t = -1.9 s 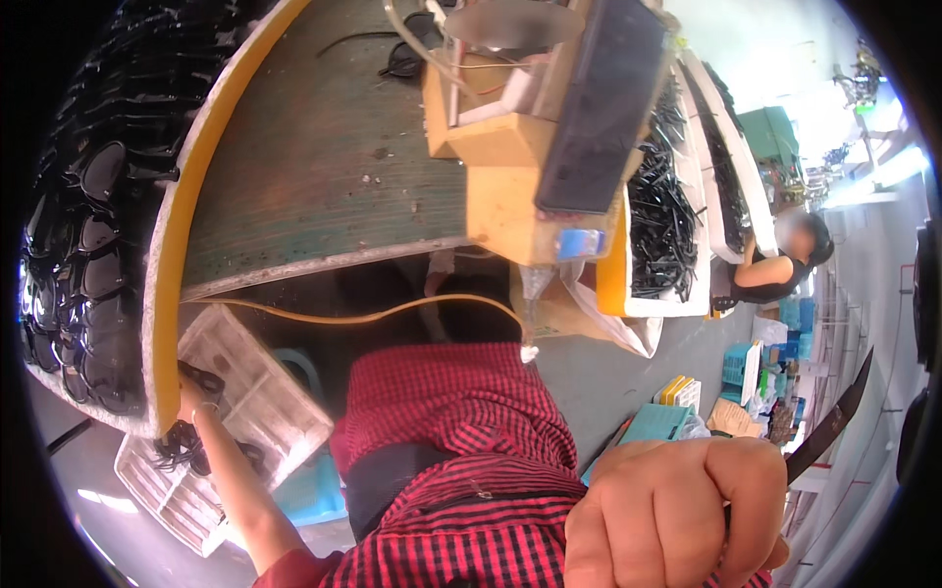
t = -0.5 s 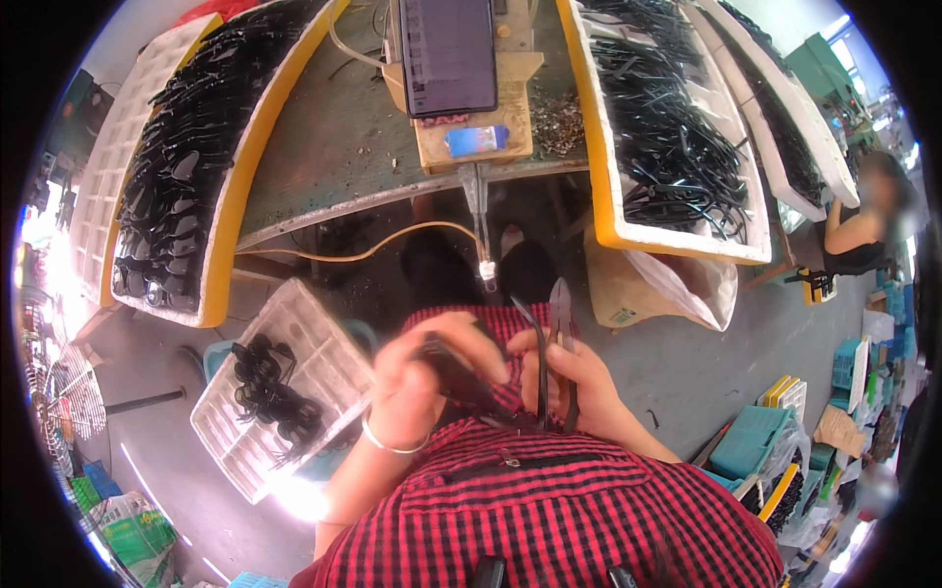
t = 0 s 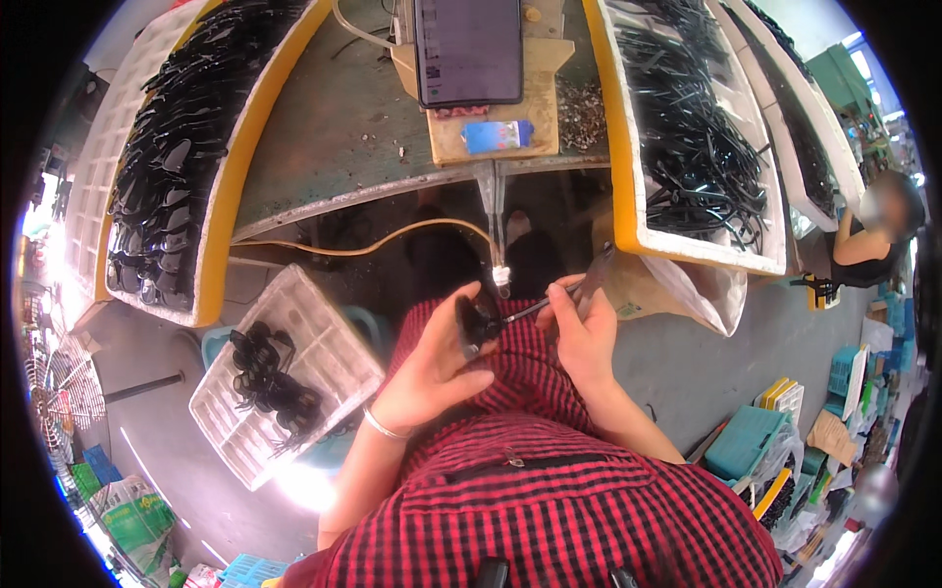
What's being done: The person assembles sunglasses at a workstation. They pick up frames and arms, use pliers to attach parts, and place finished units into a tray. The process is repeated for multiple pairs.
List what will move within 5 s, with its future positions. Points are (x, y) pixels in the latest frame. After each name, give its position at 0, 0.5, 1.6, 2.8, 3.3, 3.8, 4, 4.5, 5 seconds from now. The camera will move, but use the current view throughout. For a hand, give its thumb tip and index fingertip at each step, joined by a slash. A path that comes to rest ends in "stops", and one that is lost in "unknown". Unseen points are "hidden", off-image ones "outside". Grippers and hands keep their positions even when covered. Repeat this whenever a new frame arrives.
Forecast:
dark metal pliers: (584, 298) (599, 290) (604, 289) (605, 292) (590, 310) (764, 275) (787, 246) (689, 331) (612, 335)
black sunglasses frame: (475, 322) (449, 298) (443, 295) (440, 296) (422, 323) (377, 302) (504, 292) (433, 295) (413, 307)
black temple arm: (548, 301) (577, 283) (580, 281) (580, 286) (549, 315) (735, 257) (743, 243) hidden hidden
left hand: (494, 378)/(471, 288) (464, 282)/(487, 264) (455, 281)/(481, 263) (458, 281)/(482, 262) (434, 312)/(471, 298) (376, 284)/(421, 211) (531, 286)/(568, 234) (471, 284)/(514, 228) (458, 300)/(494, 233)
right hand: (553, 290)/(553, 292) (561, 282)/(561, 278) (564, 284)/(559, 278) (565, 286)/(562, 279) (560, 307)/(551, 303) (753, 253)/(736, 246) (786, 224)/(774, 221) (662, 332)/(674, 281) (610, 336)/(598, 286)

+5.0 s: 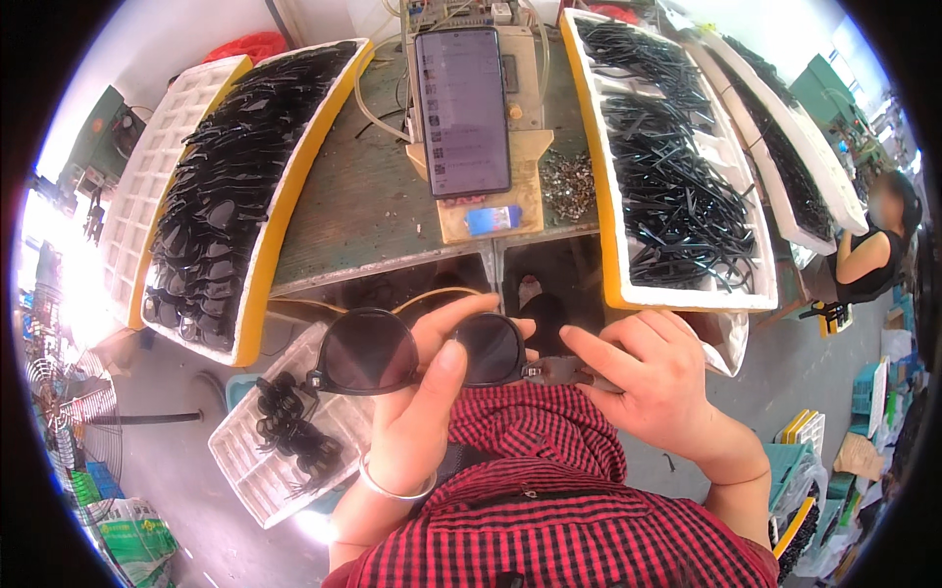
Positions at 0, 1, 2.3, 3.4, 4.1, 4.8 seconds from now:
dark metal pliers: (592, 376) (644, 266) (595, 396) (568, 419) (573, 363) (590, 346)
black sunglasses frame: (427, 351) (354, 200) (367, 213) stops
black sunglasses frame: hidden hidden hidden (290, 449) (465, 350) (451, 349)
black temple arm: hidden hidden hidden (364, 410) (576, 345) (572, 339)
left hand: (458, 344)/(488, 298) (364, 219)/(337, 196) (317, 356)/(308, 361) (261, 443)/(275, 395) (459, 337)/(480, 330) (442, 336)/(467, 331)
right hand: (593, 379)/(575, 336) (624, 286)/(635, 248) (595, 415)/(586, 397) (539, 452)/(516, 408) (546, 351)/(543, 350) (544, 347)/(541, 337)

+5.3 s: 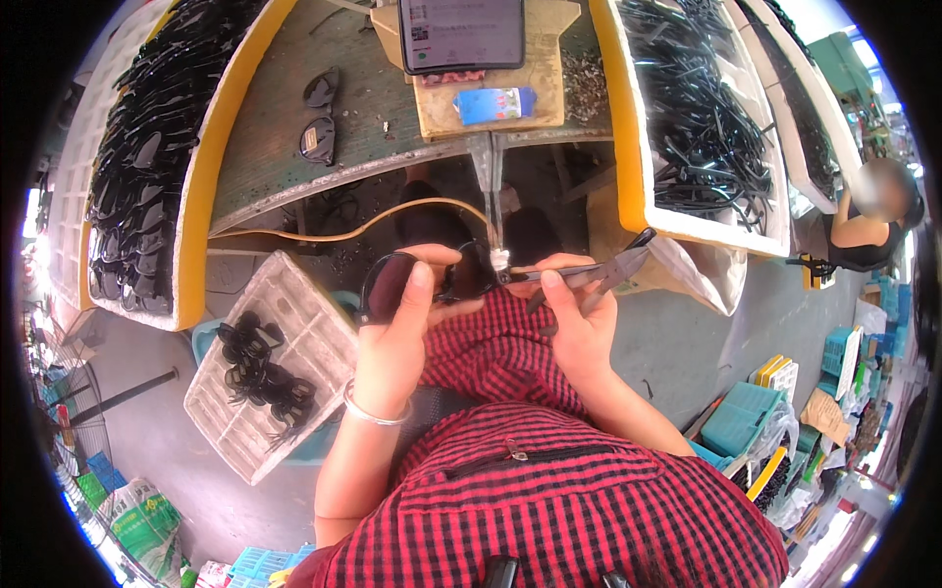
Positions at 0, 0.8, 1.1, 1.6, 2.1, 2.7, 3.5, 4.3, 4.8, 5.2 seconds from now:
dark metal pliers: (605, 278) (606, 282) (607, 280) (605, 275) (631, 313) (784, 228) (602, 325) (658, 85) (640, 330) (605, 346)
black sunglasses frame: (427, 281) (425, 279) (424, 279) (425, 274) (427, 321) (345, 291) (339, 336) (291, 260) (322, 90) (330, 116)
black temple arm: (584, 268) (585, 271) (584, 271) (581, 270) (600, 299) hidden hidden hidden hidden hidden
left hand: (417, 264)/(446, 254) (414, 262)/(443, 255) (411, 263)/(442, 254) (419, 257)/(449, 252) (385, 309)/(415, 297) (307, 279)/(340, 244) (295, 305)/(359, 334) (294, 226)/(293, 215) (327, 95)/(306, 97) (340, 329)/(336, 316)
right hand: (548, 277)/(545, 263) (547, 279)/(543, 265) (546, 280)/(544, 267) (549, 277)/(543, 265) (566, 319)/(551, 301) (778, 218)/(762, 211) (627, 339)/(626, 280) (660, 106)/(672, 76) (612, 349)/(625, 313) (606, 356)/(582, 340)

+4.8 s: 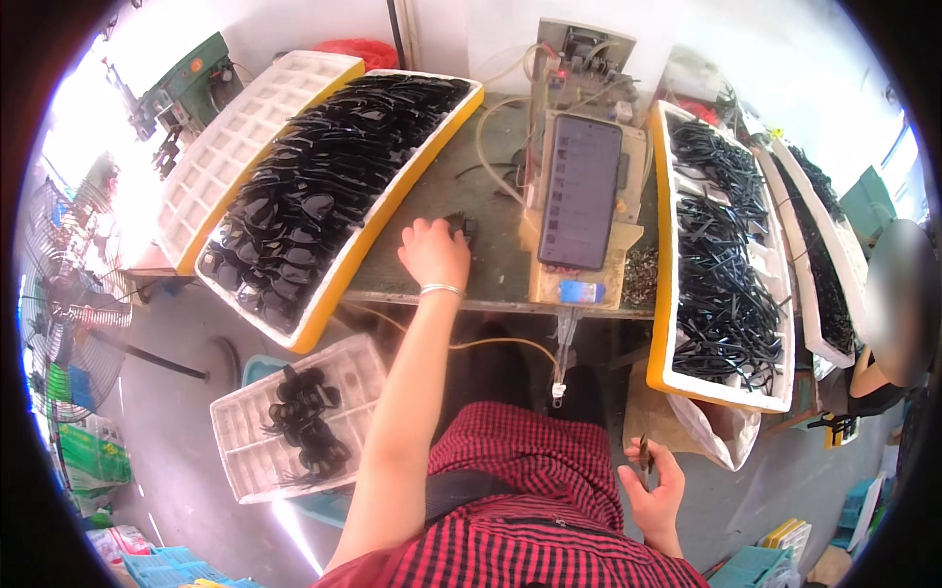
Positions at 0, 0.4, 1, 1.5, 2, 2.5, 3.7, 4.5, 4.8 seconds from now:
dark metal pliers: (645, 460) (617, 474) (602, 449) (600, 457) (648, 482) (618, 447) (630, 410) stops
black sunglasses frame: (458, 231) (461, 256) stops
black sunglasses frame: hidden hidden hidden hidden (414, 469) (510, 472) (511, 387) stops
black temple arm: hidden hidden hidden hidden (483, 404) (606, 441) (615, 400) stops
left hand: (460, 236)/(444, 231) (410, 413)/(411, 402) (335, 363)/(328, 362) (314, 401)/(308, 403) (367, 440)/(399, 450) (504, 511)/(499, 463) (512, 361)/(543, 371) stops
right hand: (621, 472)/(636, 446) (615, 480)/(599, 468) (600, 465)/(589, 456) (603, 460)/(593, 456) (647, 460)/(645, 419) (592, 451)/(588, 449) (607, 404)/(599, 396) stops

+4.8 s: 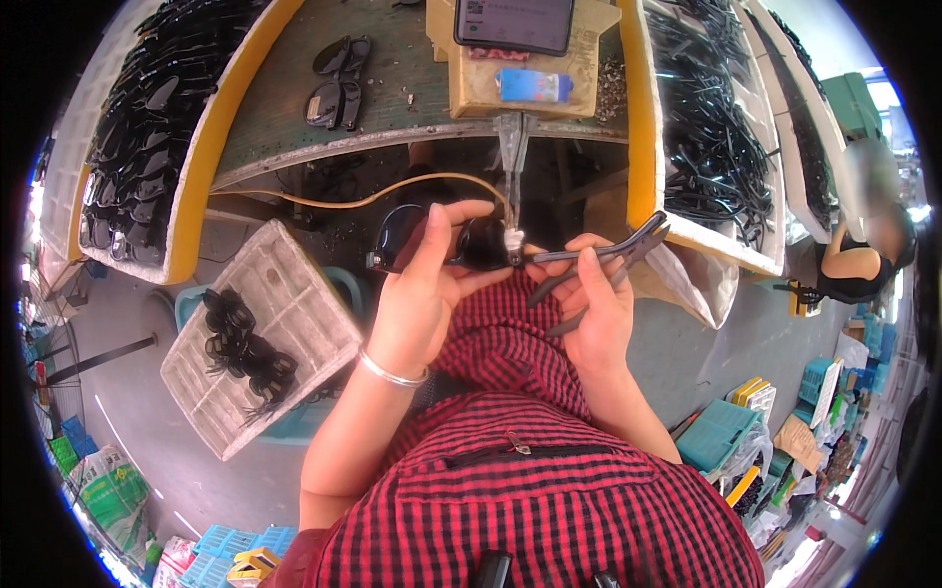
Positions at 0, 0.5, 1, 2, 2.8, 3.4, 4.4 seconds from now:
dark metal pliers: (618, 262) (614, 264) (610, 266) (760, 258) (624, 319) (650, 87) (617, 311)
black sunglasses frame: (442, 243) (441, 247) (441, 251) (429, 303) (475, 292) (328, 266) (334, 65)

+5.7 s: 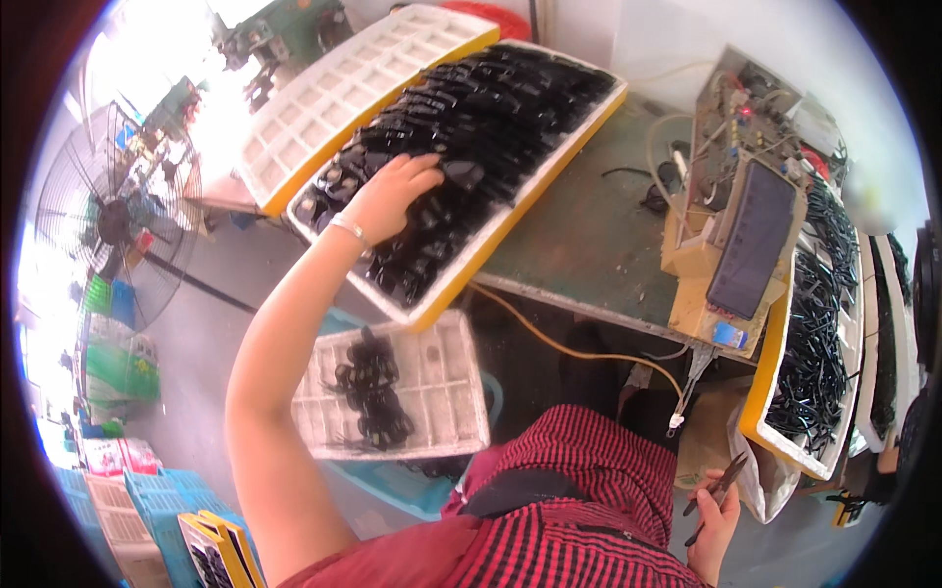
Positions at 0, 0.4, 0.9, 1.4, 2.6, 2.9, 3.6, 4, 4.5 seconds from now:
dark metal pliers: (718, 490) (725, 482) (702, 502) (696, 493) (713, 481) (701, 459) (718, 447) stops
black sunglasses frame: hidden hidden hidden hidden (629, 475) (617, 436) (630, 411) stops
black temple arm: hidden hidden hidden hidden (708, 477) (698, 450) (715, 437) stops
left hand: (394, 200)/(437, 180) (392, 214)/(437, 159) (376, 374)/(374, 369) (429, 370)/(418, 369) (640, 510)/(659, 467) (638, 426)/(646, 417) (652, 399)/(661, 398) stops
right hand: (699, 496)/(710, 476) (704, 492)/(714, 466) (703, 498)/(697, 490) (694, 491)/(687, 487) (692, 480)/(688, 477) (682, 450)/(679, 449) (697, 436)/(695, 429) stops

